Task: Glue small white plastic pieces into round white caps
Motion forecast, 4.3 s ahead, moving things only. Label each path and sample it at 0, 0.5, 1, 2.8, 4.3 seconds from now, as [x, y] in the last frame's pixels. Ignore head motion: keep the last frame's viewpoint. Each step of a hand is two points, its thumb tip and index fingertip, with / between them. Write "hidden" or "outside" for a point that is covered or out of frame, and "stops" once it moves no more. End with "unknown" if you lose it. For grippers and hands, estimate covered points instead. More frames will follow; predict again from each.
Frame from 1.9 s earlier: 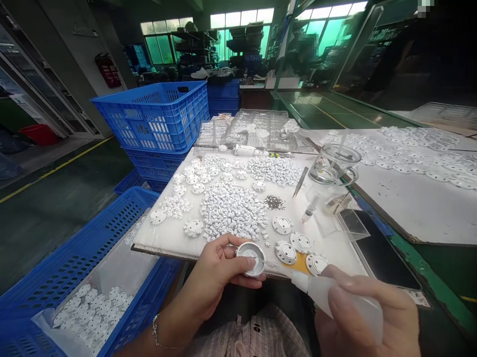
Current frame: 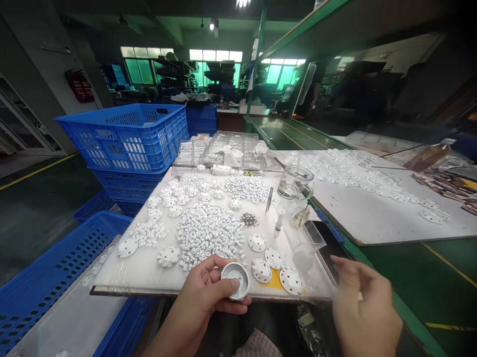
thin metal applicator stick: [304, 212] [307, 212] [316, 250] [339, 203] hidden
right hand: [333, 256]/[337, 256] [307, 207]/[307, 208] [377, 278]/[367, 272] [365, 202]/[359, 201] unknown

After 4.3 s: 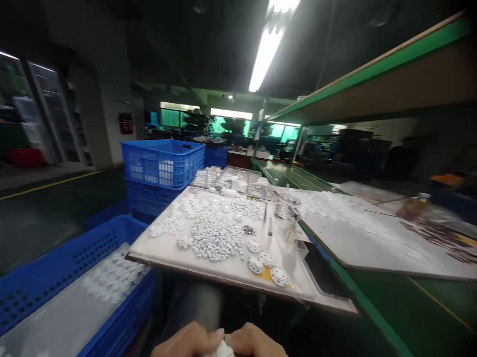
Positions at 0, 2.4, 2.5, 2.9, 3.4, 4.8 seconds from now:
round white cap: hidden [204, 268] hidden hidden hidden [237, 252]
small white plastic piece: hidden hidden hidden hidden [181, 209] [236, 248]

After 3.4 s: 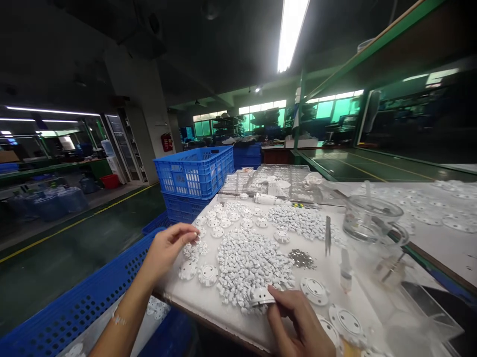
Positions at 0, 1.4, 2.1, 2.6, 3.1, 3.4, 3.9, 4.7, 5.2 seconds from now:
round white cap: hidden [281, 318] [276, 297] [264, 290] [263, 291] [264, 293] [263, 293] [264, 295] [265, 301]
translucent glue squeeze bottle: [399, 337] [399, 337] [399, 337] outside [354, 339] [344, 331] [341, 327] outside outside
small white plastic piece: [197, 234] [277, 309] hidden hidden hidden hidden hidden hidden hidden
left hand: [195, 233]/[199, 235] [276, 314]/[273, 314] [277, 298]/[270, 279] [269, 289]/[258, 274] [268, 289]/[258, 275] [267, 291]/[258, 277] [268, 292]/[258, 277] [269, 293]/[259, 279] [271, 297]/[260, 283]

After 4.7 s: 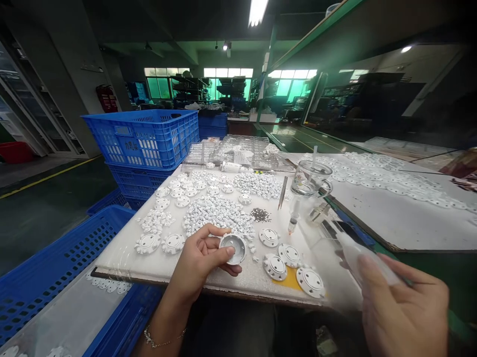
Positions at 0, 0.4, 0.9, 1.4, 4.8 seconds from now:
round white cap: [232, 249] [233, 254] [232, 254] [229, 249] [209, 206]
translucent glue squeeze bottle: [365, 266] [335, 269] [335, 260] stops
thin metal applicator stick: [319, 212] [319, 212] [325, 206] [282, 240] [323, 210]
left hand: [237, 247]/[227, 237] [238, 250]/[228, 240] [238, 252]/[228, 241] [234, 247]/[227, 238] [211, 206]/[202, 198]
right hand: [357, 258]/[384, 260] [347, 264]/[363, 260] [326, 198]/[330, 202] [323, 260]/[314, 251] unknown

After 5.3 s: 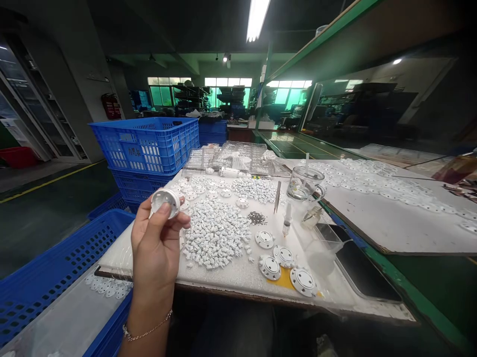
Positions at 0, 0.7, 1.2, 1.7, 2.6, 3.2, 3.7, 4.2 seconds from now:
round white cap: [165, 203] [227, 265] [235, 257] [235, 257] [238, 264] [242, 270] [251, 268] [243, 259]
translucent glue squeeze bottle: [323, 258] [323, 258] [323, 258] [323, 258] [323, 258] [323, 258] [334, 276] [328, 293]
small white plastic piece: hidden hidden hidden [207, 171] [235, 255] hidden hidden hidden
left hand: [174, 203]/[165, 197] [217, 280]/[236, 252] [207, 176]/[206, 175] [216, 170]/[214, 168] [235, 263]/[232, 264] [227, 278]/[241, 278] [254, 263]/[237, 257] [246, 254]/[231, 247]

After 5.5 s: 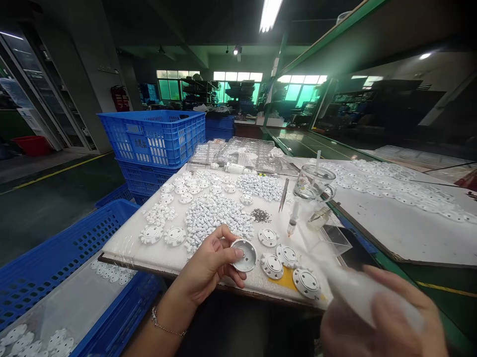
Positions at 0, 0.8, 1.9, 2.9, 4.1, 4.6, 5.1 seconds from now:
round white cap: [243, 255] [241, 250] [239, 251] [239, 252] [257, 233] [256, 255] [251, 259]
thin metal applicator stick: [320, 214] [320, 214] [283, 248] [373, 196] [331, 211] stops
left hand: [247, 250]/[232, 243] [246, 245]/[230, 240] [242, 245]/[228, 240] [242, 246]/[228, 241] [261, 231]/[248, 222] [225, 253]/[234, 224] [238, 256]/[252, 235]

